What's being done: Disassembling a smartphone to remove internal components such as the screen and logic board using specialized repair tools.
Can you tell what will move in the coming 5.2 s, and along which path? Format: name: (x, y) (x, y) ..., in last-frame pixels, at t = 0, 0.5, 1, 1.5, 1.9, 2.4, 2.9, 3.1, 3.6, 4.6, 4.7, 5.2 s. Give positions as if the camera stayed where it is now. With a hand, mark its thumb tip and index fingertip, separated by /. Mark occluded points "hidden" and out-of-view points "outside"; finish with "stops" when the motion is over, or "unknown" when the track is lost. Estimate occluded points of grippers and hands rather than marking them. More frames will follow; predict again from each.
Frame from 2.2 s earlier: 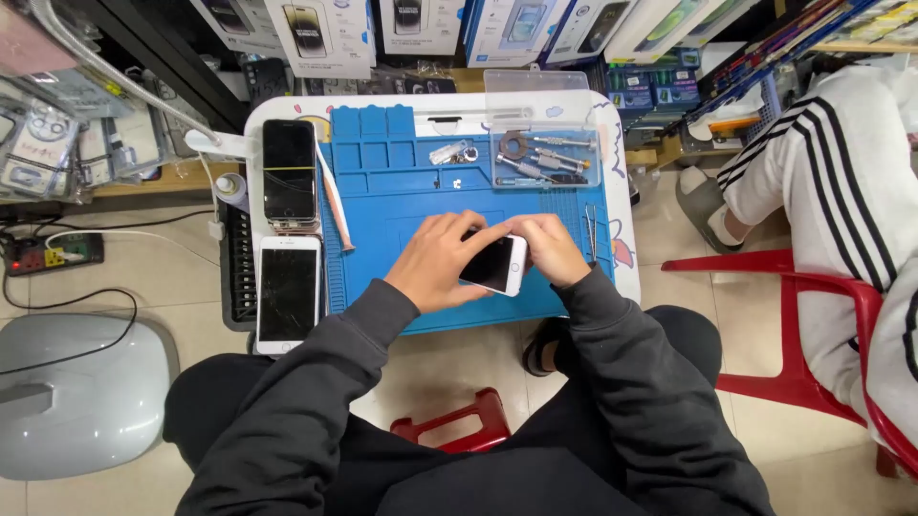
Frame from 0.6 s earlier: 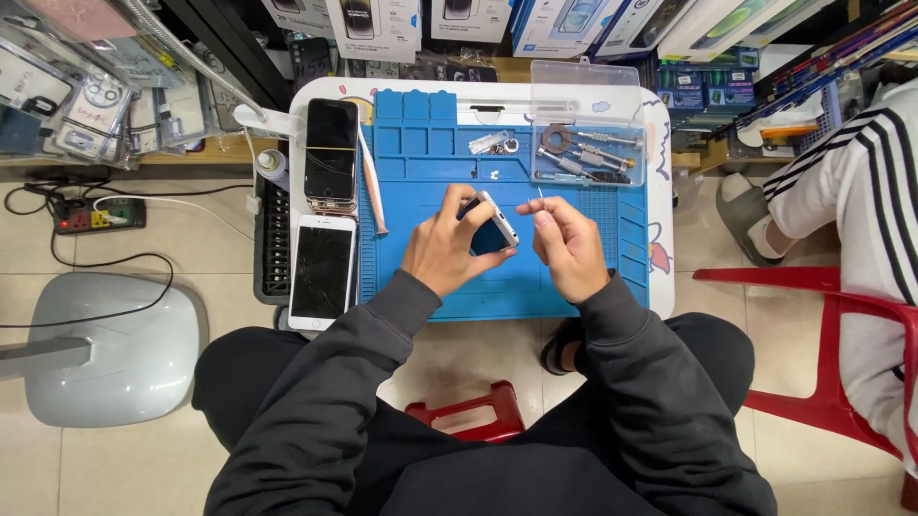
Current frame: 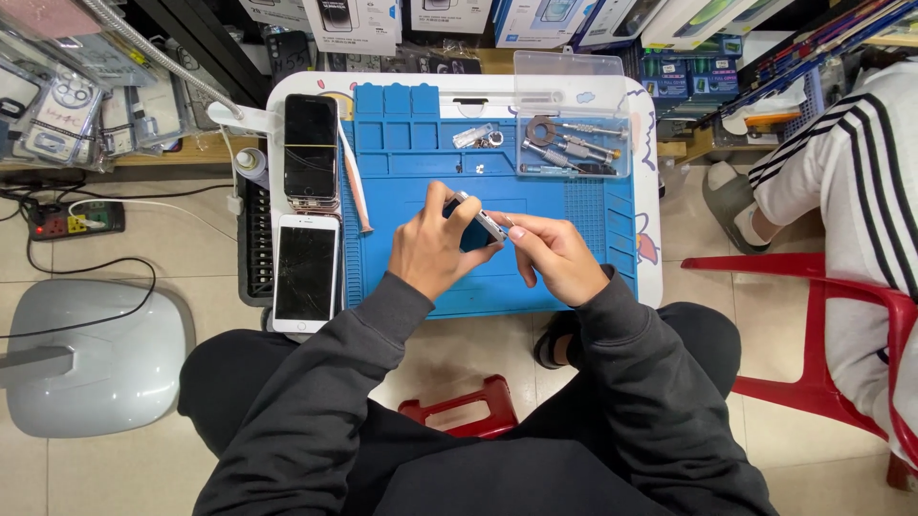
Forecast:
smartphone body with battery: (480, 225) (476, 224) (478, 229) (477, 229) (473, 230) (471, 233) (463, 222) (462, 221) (462, 222) (463, 209) (462, 209) (458, 216)
white smartphone screen assembly: (476, 229) (472, 228) (476, 233) (473, 235) (469, 234) (467, 237) (459, 226) (457, 226) (458, 226) (458, 215) (456, 215) (452, 221)
curved metal tweezers: hidden hidden hidden (522, 254) (513, 251) (518, 259) (524, 256) (511, 253) (503, 244) (505, 256) (505, 256) (500, 261)
left hand: (496, 242)/(476, 209) (497, 241)/(473, 208) (499, 247)/(474, 215) (494, 247)/(469, 216) (489, 241)/(461, 211) (488, 244)/(460, 214) (485, 236)/(447, 204) (485, 233)/(447, 203) (483, 234)/(446, 201) (485, 232)/(435, 178) (485, 233)/(435, 180) (482, 238)/(430, 191)
right hand: (513, 230)/(484, 213) (511, 233)/(485, 214) (513, 238)/(485, 224) (510, 238)/(492, 236) (505, 236)/(478, 222) (509, 242)/(475, 224) (515, 240)/(483, 224) (506, 240)/(475, 219) (501, 234)/(470, 213) (500, 224)/(498, 262) (500, 226)/(497, 266) (498, 232)/(492, 273)

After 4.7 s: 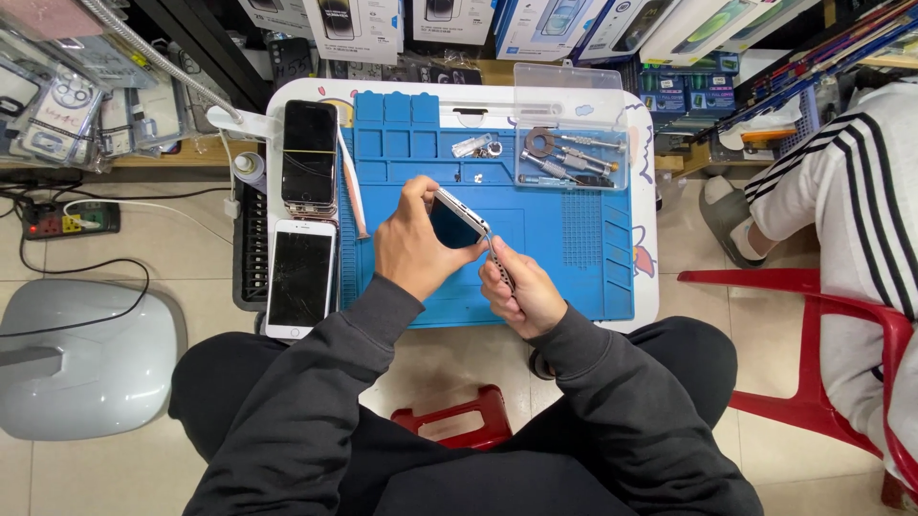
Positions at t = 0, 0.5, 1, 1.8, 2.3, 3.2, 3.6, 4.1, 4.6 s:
smartphone body with battery: (458, 219) (454, 226) (457, 222) (462, 232) (443, 218) (462, 192) (462, 199) (475, 229) (472, 252)
white smartphone screen assembly: (452, 225) (448, 230) (451, 228) (456, 237) (439, 221) (462, 192) (462, 199) (467, 230) (464, 252)
curved metal tweezers: (501, 267) (495, 272) (504, 245) (500, 260) (505, 244) (494, 234) (503, 227) (513, 236) (525, 246)
left hand: (480, 243)/(431, 189) (477, 248)/(427, 200) (480, 247)/(436, 194) (481, 249)/(452, 214) (469, 232)/(425, 199) (460, 215)/(416, 186) (452, 209)/(436, 188) (464, 224)/(470, 196) (489, 277)/(480, 224)
right hand: (495, 236)/(492, 276) (494, 243)/(487, 284) (489, 239)/(486, 254) (491, 240)/(487, 269) (497, 238)/(491, 264) (479, 229)/(483, 250) (487, 223)/(489, 244) (496, 252)/(495, 278) (512, 244)/(509, 273)

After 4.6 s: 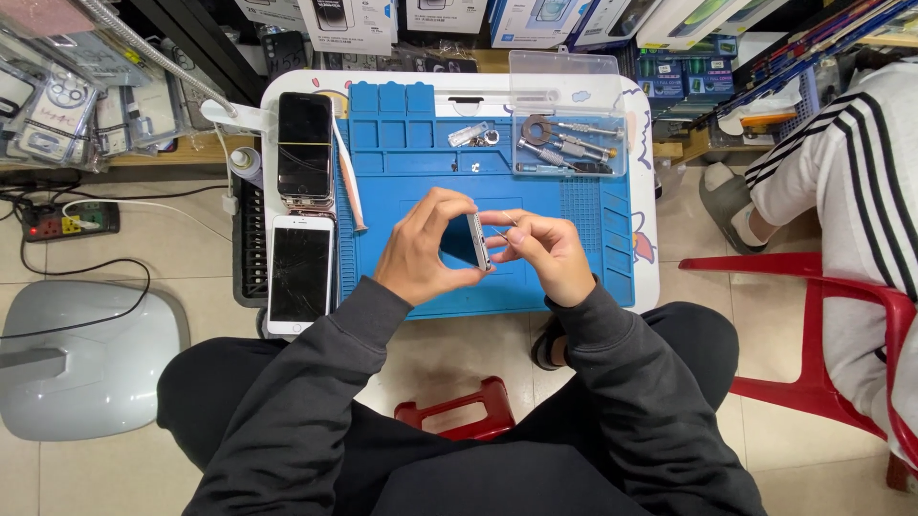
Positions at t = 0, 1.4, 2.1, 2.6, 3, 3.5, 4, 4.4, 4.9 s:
smartphone body with battery: (469, 241) (479, 242) (484, 247) (480, 252) (478, 254) (480, 257) (470, 238) (464, 234) (460, 225)
white smartphone screen assembly: (460, 241) (474, 245) (478, 248) (474, 253) (472, 254) (475, 258) (465, 240) (459, 237) (455, 228)
curved metal tweezers: (522, 234) (520, 250) (522, 267) (518, 263) (513, 262) (512, 272) (513, 261) (513, 273) (517, 259)
left hand: (487, 265)/(476, 212) (501, 259)/(473, 230) (502, 264)/(475, 232) (494, 271)/(478, 234) (489, 272)/(472, 236) (492, 271)/(475, 239) (489, 258)/(459, 220) (489, 255)/(452, 214) (481, 251)/(447, 199)
right hand: (509, 231)/(507, 261) (508, 238)/(520, 265) (504, 237)/(510, 237) (501, 238)/(505, 246) (492, 242)/(503, 247) (491, 242)/(500, 252) (494, 243)/(508, 250) (491, 241)/(502, 251) (501, 228)/(508, 245)

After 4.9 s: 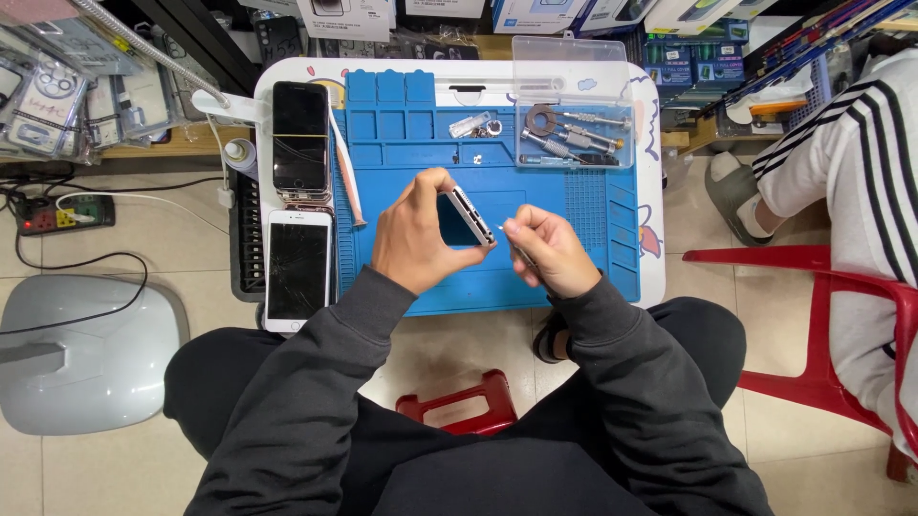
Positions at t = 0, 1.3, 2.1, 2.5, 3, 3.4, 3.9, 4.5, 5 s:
smartphone body with battery: (463, 219) (470, 246) (488, 234) (485, 234) (489, 235) (481, 250) (456, 251) stops
white smartphone screen assembly: (458, 222) (470, 245) (491, 231) (455, 230) (448, 229) (471, 220) (463, 190) (465, 206) (466, 202)
curved metal tweezers: (522, 255) (589, 228) (589, 228) (589, 228) (589, 228) (589, 228) (589, 228) (590, 230) (522, 227)
left hand: (484, 246)/(449, 193) (452, 271)/(465, 223) (454, 258)/(473, 204) (456, 258)/(456, 197) (455, 263)/(452, 201) (441, 233)/(459, 178) (450, 197)/(462, 190) stops
right hand: (505, 222)/(512, 240) (507, 273)/(506, 220) (535, 259)/(529, 201) (469, 271)/(476, 202) (516, 262)/(514, 211) (476, 277)/(505, 233) (456, 289)/(464, 244) (586, 222)/(602, 211) (512, 224)/(507, 221)

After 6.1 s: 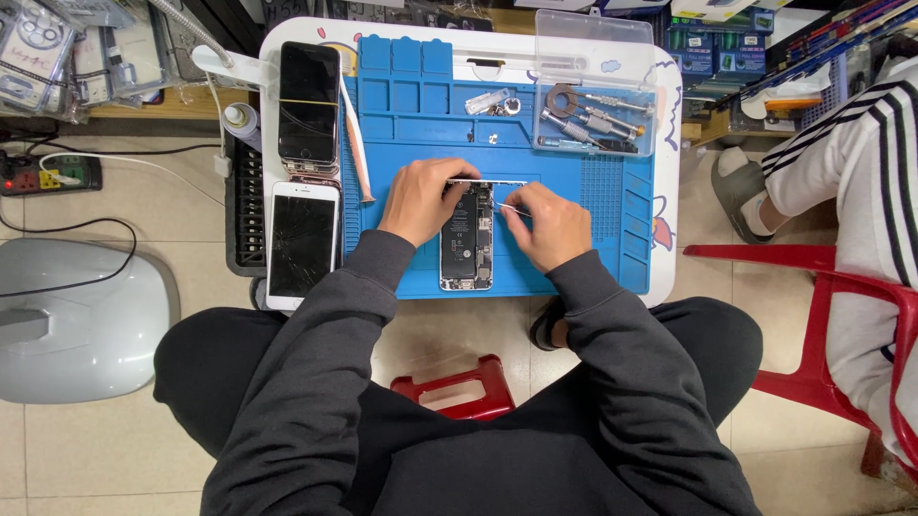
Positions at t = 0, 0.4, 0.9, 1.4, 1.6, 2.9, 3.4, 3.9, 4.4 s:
white smartphone screen assembly: (482, 182) (483, 181) (486, 179) (486, 179) (486, 179) (436, 119) (448, 144) (449, 143) (507, 161)
curved metal tweezers: (521, 212) (512, 214) (511, 211) (507, 212) (504, 214) (580, 192) (593, 210) stops
left hand: (465, 181)/(475, 179) (464, 180)/(475, 178) (465, 179)/(474, 175) (464, 179)/(473, 176) (465, 179)/(473, 176) (482, 176)/(472, 159) (498, 201)/(481, 168) (495, 203)/(485, 174) (485, 218)/(471, 190)
right hand: (506, 210)/(511, 209) (502, 211)/(505, 209) (500, 209)/(505, 209) (499, 209)/(502, 209) (498, 209)/(501, 211) (560, 187)/(572, 174) (521, 191)/(522, 180) (521, 188)/(534, 164) (548, 174)/(542, 167)

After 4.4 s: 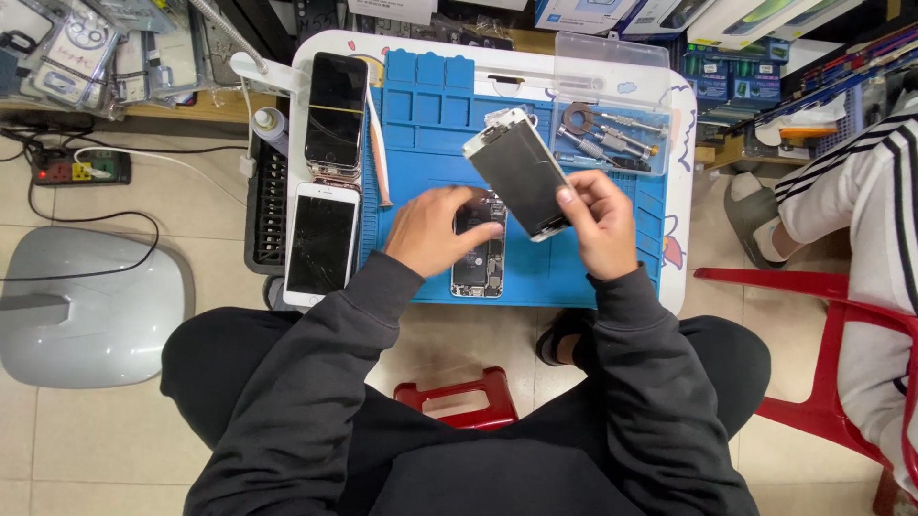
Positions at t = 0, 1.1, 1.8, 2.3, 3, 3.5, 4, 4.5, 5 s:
smartphone body with battery: (479, 245) (477, 246) (476, 247) (496, 215) (454, 218) (438, 212) (417, 218) (411, 211) (415, 198)
white smartphone screen assembly: (522, 175) (509, 248) (423, 201) (424, 211) (427, 161) (432, 156) (389, 124) (429, 137) (520, 183)
left hand: (498, 229)/(485, 201) (492, 230)/(497, 211) (416, 222)/(411, 173) (431, 238)/(404, 168) (421, 186)/(419, 162) (423, 179)/(422, 157) (378, 149)/(374, 131) (416, 162)/(416, 138) (495, 196)/(507, 183)
right hand: (561, 189)/(556, 182) (522, 223)/(522, 221) (445, 266)/(478, 216) (492, 255)/(524, 209) (459, 289)/(477, 228) (451, 279)/(457, 227) (438, 263)/(444, 210) (426, 266)/(431, 204) (593, 192)/(599, 178)

